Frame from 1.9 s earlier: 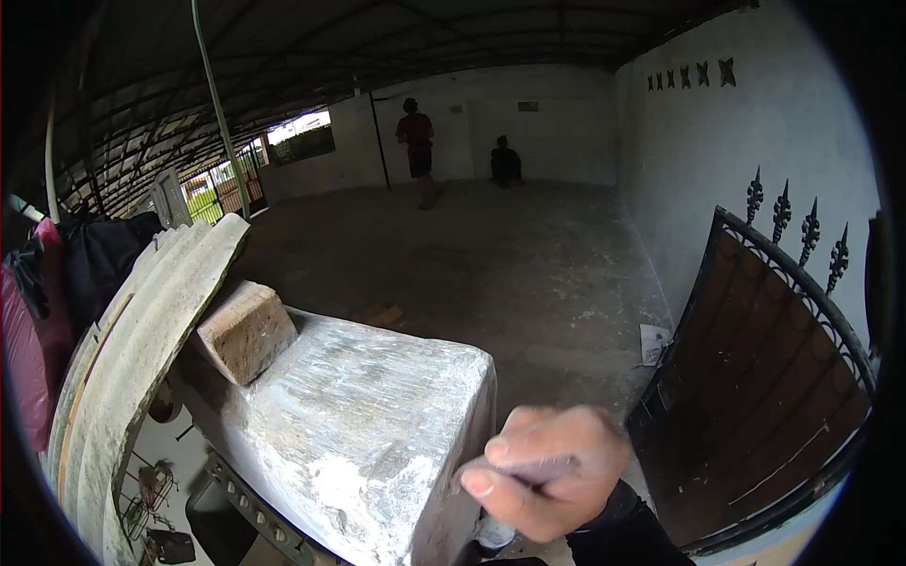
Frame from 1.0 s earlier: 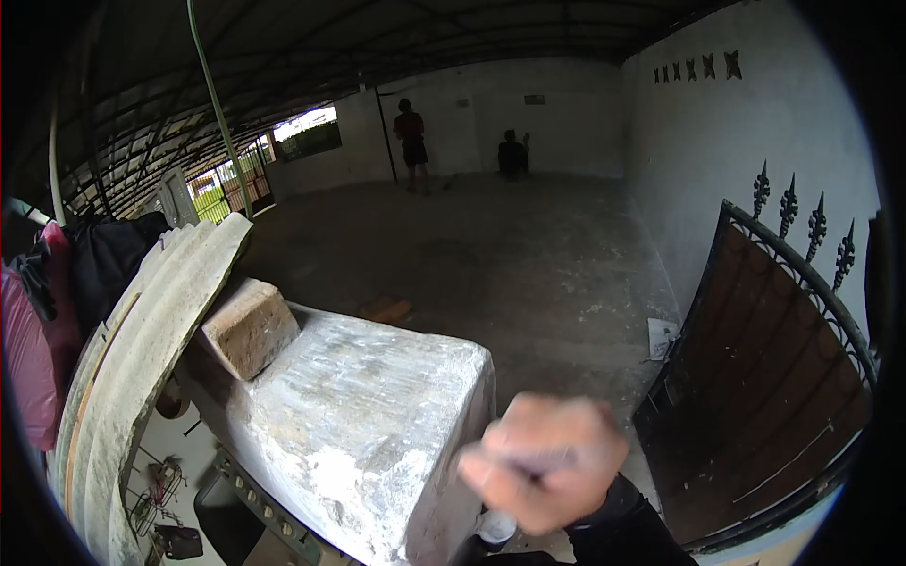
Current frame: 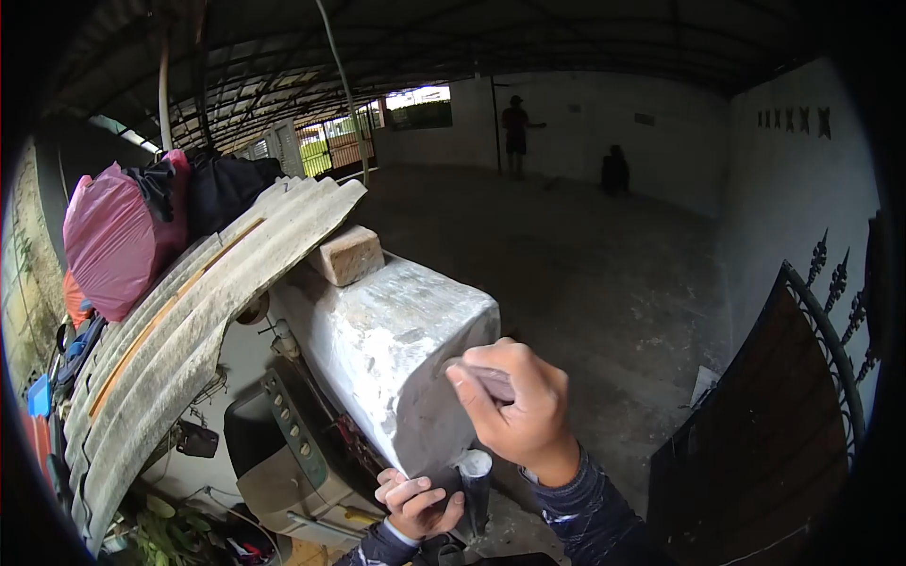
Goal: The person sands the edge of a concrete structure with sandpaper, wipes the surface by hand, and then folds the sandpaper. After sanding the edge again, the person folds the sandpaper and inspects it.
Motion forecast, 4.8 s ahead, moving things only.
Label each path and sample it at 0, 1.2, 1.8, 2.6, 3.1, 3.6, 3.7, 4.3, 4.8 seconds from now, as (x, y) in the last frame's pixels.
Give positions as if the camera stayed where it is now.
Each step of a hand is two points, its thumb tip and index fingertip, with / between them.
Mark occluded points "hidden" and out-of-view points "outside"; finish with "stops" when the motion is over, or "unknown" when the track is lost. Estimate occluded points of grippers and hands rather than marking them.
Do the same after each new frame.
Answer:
folded maroon sandpaper: (488, 381) (492, 556) (444, 536) (438, 520) (487, 481) (504, 419) (497, 426) (452, 556) (458, 543)
left hand: (456, 493)/(437, 498) (482, 560)/(476, 556) (422, 536)/(427, 532) (403, 512)/(410, 513) (403, 462)/(370, 436) (422, 416)/(412, 354) (421, 417)/(411, 354) (454, 560)/(470, 544) (440, 550)/(430, 536)
right hand: (453, 371)/(472, 356) outside/(484, 553) (434, 542)/(437, 524) (423, 532)/(421, 523) (454, 478)/(468, 457) (491, 429)/(516, 401) (485, 438)/(517, 409) (467, 527)/(466, 504) (458, 552)/(473, 524)

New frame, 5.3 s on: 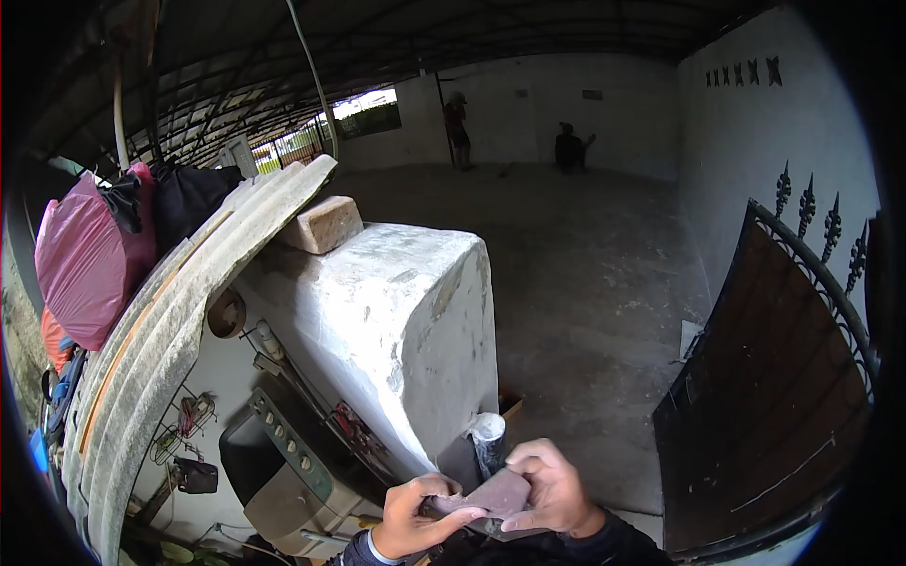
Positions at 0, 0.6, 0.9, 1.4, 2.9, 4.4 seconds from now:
folded maroon sandpaper: (491, 498) (494, 509) (494, 516) (472, 425) (466, 288) (487, 262)
left hand: (479, 514)/(446, 494) (455, 512)/(448, 504) (463, 519)/(456, 509) (451, 475)/(407, 456) (456, 448)/(409, 452) (429, 447)/(408, 459)
right hand: (502, 529)/(513, 456) (483, 532)/(490, 459) (473, 542)/(462, 515) (479, 450)/(465, 426) (444, 343)/(437, 300) (499, 287)/(476, 263)

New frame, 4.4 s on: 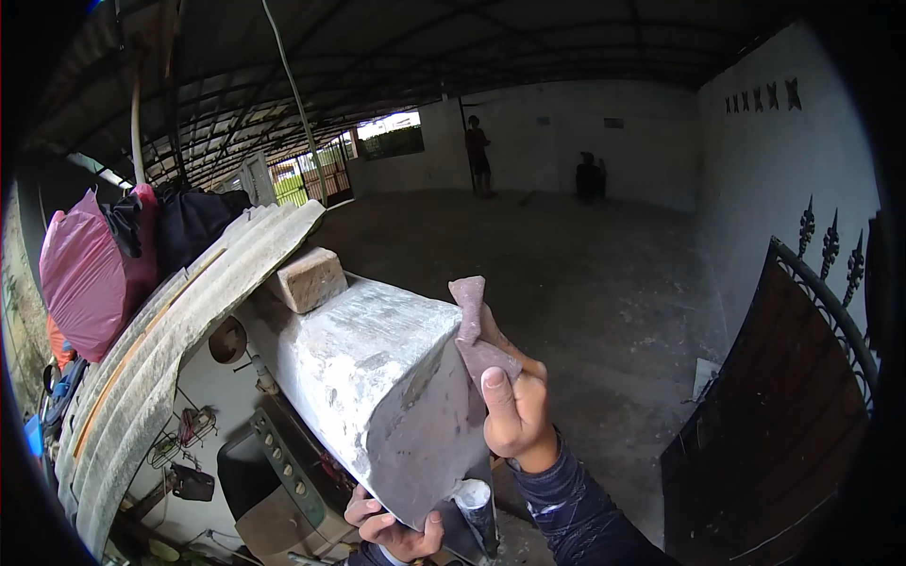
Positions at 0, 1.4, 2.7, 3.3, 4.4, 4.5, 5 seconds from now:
folded maroon sandpaper: (476, 337) (510, 417) (533, 552) (486, 565) (527, 553) (531, 559) outside
left hand: (408, 508)/(384, 519) (432, 517)/(386, 516) (517, 565)/(521, 550) outside/(495, 544) (503, 552)/(522, 531) (506, 551)/(520, 532) outside
right hand: (486, 367)/(465, 336) (507, 429)/(497, 406) outside/(535, 555) outside outside/(515, 562) outside/(522, 558) outside

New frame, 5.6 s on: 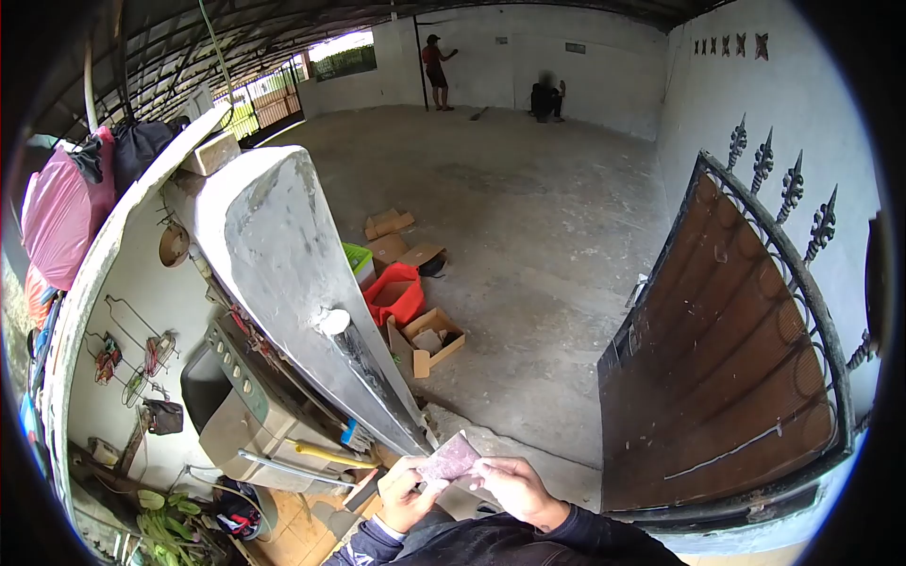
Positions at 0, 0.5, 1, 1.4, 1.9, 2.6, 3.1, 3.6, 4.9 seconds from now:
folded maroon sandpaper: (452, 460) (464, 477) (480, 472) (482, 462) (479, 454) (468, 469) (459, 479) stops
left hand: (446, 481)/(435, 473) (464, 506)/(449, 501) (467, 501)/(462, 496) (466, 486)/(462, 485) (466, 480)/(464, 472) (464, 497)/(451, 491) (452, 503)/(440, 492) (451, 509)/(445, 489) (443, 491)/(421, 502)
right hand: (480, 471)/(467, 470) (489, 477)/(474, 473) (501, 485)/(505, 470) (514, 456)/(518, 445) (515, 448)/(517, 436) (501, 465)/(487, 455) (481, 488)/(479, 484) (472, 488)/(475, 488) (479, 493)/(487, 474)

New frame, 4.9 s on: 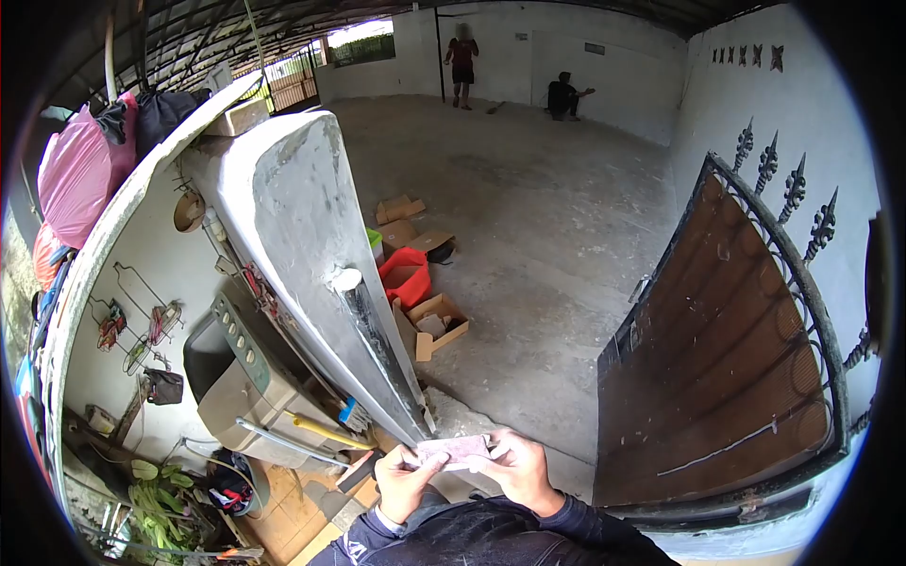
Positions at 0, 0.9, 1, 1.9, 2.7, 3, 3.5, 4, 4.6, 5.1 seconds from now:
folded maroon sandpaper: (454, 451) (459, 455) (459, 454) (471, 441) (467, 449) (461, 465) (461, 475) (456, 485) (460, 488) (456, 480)
left hand: (438, 459)/(417, 469) (446, 461)/(442, 451) (443, 460)/(440, 451) (465, 458)/(450, 450) (468, 471)/(462, 455) (466, 483)/(460, 466) (466, 495)/(460, 466) (464, 505)/(463, 466) (461, 483)/(465, 468) (464, 475)/(453, 475)
right hand: (474, 461)/(483, 443) (475, 468)/(484, 448) (478, 467)/(485, 447) (499, 438)/(500, 422) (496, 441)/(493, 420) (487, 457)/(480, 441) (485, 465)/(475, 452) (482, 464)/(474, 455) (485, 464)/(483, 457) (486, 464)/(482, 459)

